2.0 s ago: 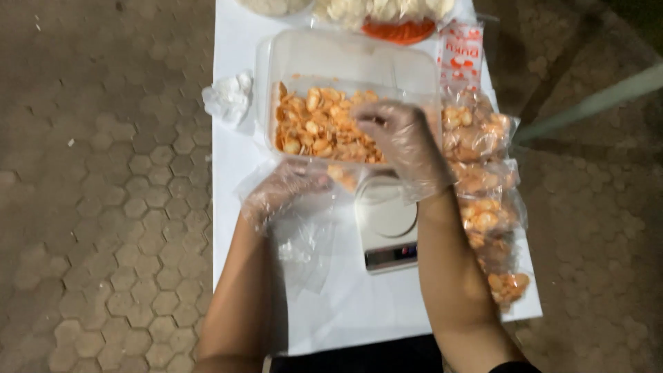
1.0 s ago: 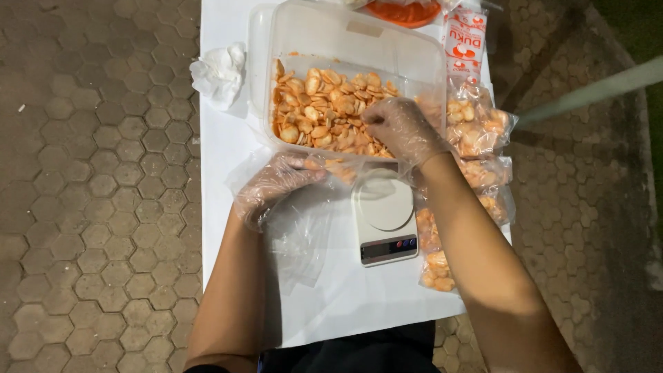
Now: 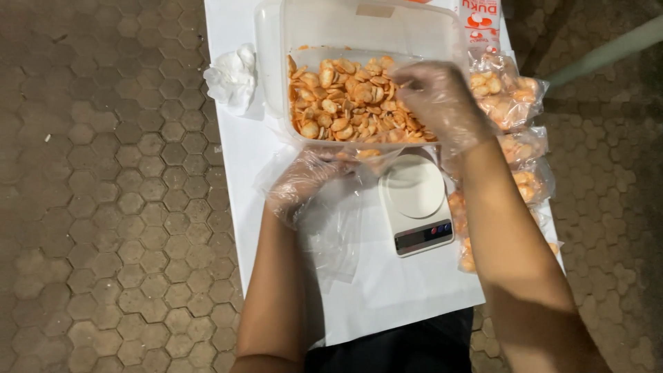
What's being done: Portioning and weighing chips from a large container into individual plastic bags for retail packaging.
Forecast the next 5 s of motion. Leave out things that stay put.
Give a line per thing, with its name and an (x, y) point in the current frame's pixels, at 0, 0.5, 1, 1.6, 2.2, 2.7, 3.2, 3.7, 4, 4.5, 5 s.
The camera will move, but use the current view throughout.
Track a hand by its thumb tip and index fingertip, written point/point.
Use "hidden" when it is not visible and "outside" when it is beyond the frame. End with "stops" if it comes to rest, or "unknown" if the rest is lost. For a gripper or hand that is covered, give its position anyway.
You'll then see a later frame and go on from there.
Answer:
left hand: (351, 162)/(358, 162) (354, 166)/(358, 159) (363, 155)/(364, 152) (357, 162)/(364, 150) (362, 167)/(367, 155) (366, 158)/(358, 150) (361, 157)/(361, 149) (358, 167)/(363, 147) (360, 167)/(363, 141) (363, 171)/(367, 140) (356, 163)/(369, 134)
right hand: (395, 94)/(385, 74) (372, 96)/(368, 82) (398, 103)/(393, 78) (391, 102)/(387, 91) (375, 142)/(368, 135) (391, 127)/(388, 99) (399, 99)/(394, 87) (399, 121)/(394, 99) (397, 92)/(392, 78) (375, 108)/(369, 95) (392, 135)/(374, 121)

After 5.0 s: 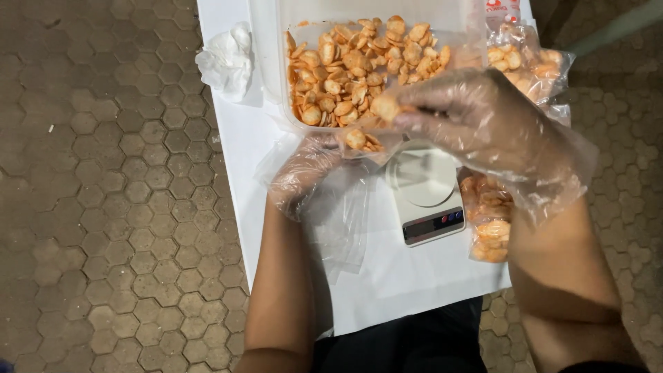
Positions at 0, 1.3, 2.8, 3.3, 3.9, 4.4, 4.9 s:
clear plastic bag of orange chips: (366, 141) (364, 137) (407, 191) (435, 191) (459, 221) (449, 236) (450, 260)
left hand: (361, 153)/(376, 120) (357, 157)/(364, 135) (423, 204)/(423, 200) (514, 221)/(477, 192) (526, 297)/(494, 260) (486, 300)/(466, 273) (474, 304)/(468, 287)
right hand: (401, 122)/(381, 106) (389, 104)/(381, 89) (503, 216)/(535, 186) (449, 252)/(478, 187) (477, 273)/(494, 247) (487, 298)/(505, 271) (472, 322)/(491, 287)

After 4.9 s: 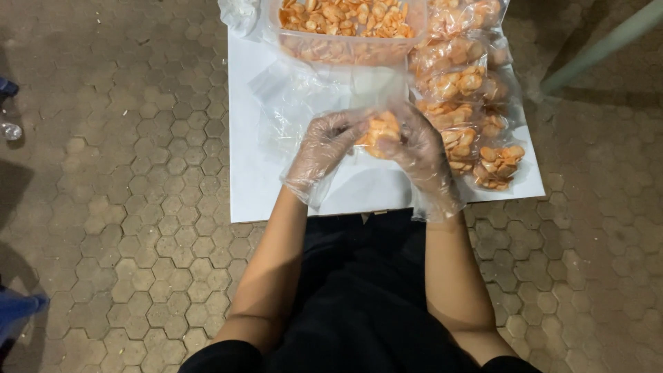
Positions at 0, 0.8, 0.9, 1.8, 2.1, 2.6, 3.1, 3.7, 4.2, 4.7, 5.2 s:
clear plastic bag of orange chips: (380, 130) (382, 92) (382, 92) (382, 92) (382, 92) (379, 3) outside outside outside outside outside
left hand: (373, 123)/(373, 115) (300, 93)/(292, 124) (274, 101)/(277, 134) (301, 108)/(301, 122) (367, 74)/(347, 65) outside outside outside outside outside (350, 10)/outside
right hand: (376, 144)/(388, 112) (573, 143)/(586, 132) (558, 155)/(566, 144) (532, 161)/(527, 155) (534, 158)/(529, 155) (587, 131)/(603, 122) outside outside outside outside (362, 11)/outside

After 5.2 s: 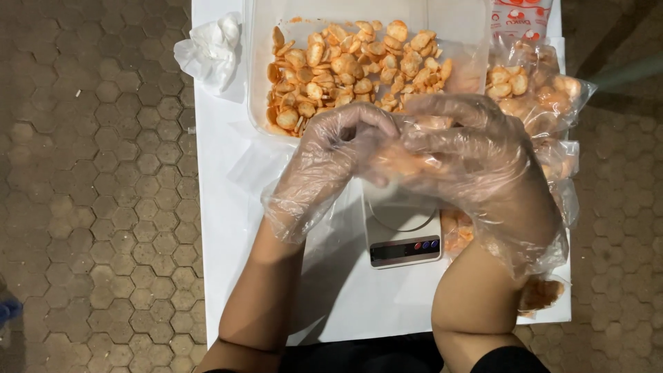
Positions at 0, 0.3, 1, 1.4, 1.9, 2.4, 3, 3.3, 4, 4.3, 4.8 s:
clear plastic bag of orange chips: (404, 157) (405, 145) (382, 139) (364, 115) (588, 152) (578, 132) (560, 136) (571, 133) (572, 143) (554, 142) (560, 138)
left hand: (384, 173)/(393, 139) (398, 158)/(405, 127) (366, 115)/(369, 123) (381, 119)/(371, 107) (333, 148)/(359, 113) (281, 131)/(302, 64) (283, 129)/(308, 72) (289, 129)/(313, 82) (293, 132)/(319, 93) (301, 132)/(326, 94) (280, 124)/(310, 137)
right hand: (403, 174)/(406, 147) (426, 150)/(410, 125) (381, 159)/(374, 115) (383, 134)/(388, 94) (640, 165)/(659, 139) (604, 129)/(612, 116) (576, 135)/(584, 111) (642, 114)/(608, 102) (591, 137)/(589, 126) (564, 137)/(571, 125) (655, 186)/(624, 178)

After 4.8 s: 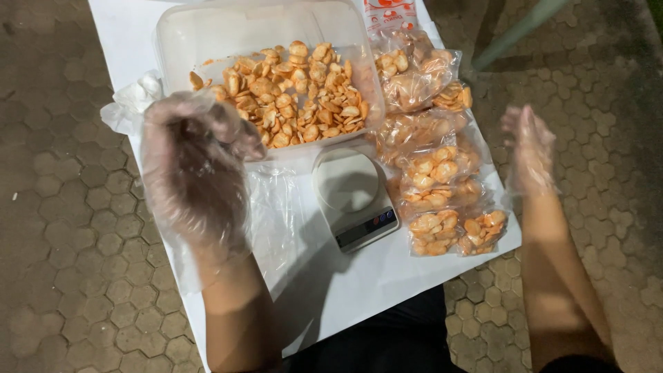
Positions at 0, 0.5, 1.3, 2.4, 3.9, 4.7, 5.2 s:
empty clear plastic bag: hidden hidden (265, 256) (265, 256) (260, 244) (209, 259) outside
left hand: (180, 121)/(204, 123) (238, 268)/(247, 258) (251, 270)/(221, 270) (237, 285)/(233, 276) (216, 255)/(230, 259) (114, 268)/(129, 266) outside
right hand: (526, 108)/(509, 111) (526, 178)/(524, 178) (522, 176)/(518, 179) (521, 180)/(517, 181) (307, 283)/(298, 272) (303, 258)/(309, 272) (302, 263)/(301, 275)

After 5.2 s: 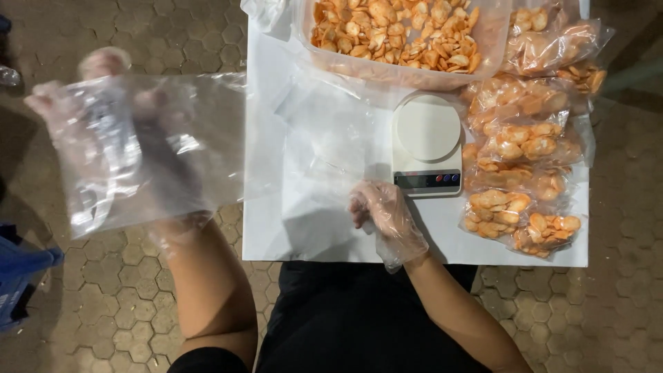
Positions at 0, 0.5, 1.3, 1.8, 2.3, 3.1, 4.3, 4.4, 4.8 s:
empty clear plastic bag: (155, 150) (285, 99) (407, 47) (413, 49) (410, 51) (399, 94) (421, 99) (418, 99) (413, 95)
left hand: (56, 100)/(83, 93) (241, 51)/(266, 52) outside (410, 20)/(406, 18) outside (398, 25)/(402, 39) (397, 95)/(402, 90) stops
right hand: (357, 186)/(351, 196) (419, 183)/(398, 192) (421, 31)/(428, 26) (431, 23)/outside (442, 37)/outside (453, 55)/(447, 75) outside outside (478, 1)/outside

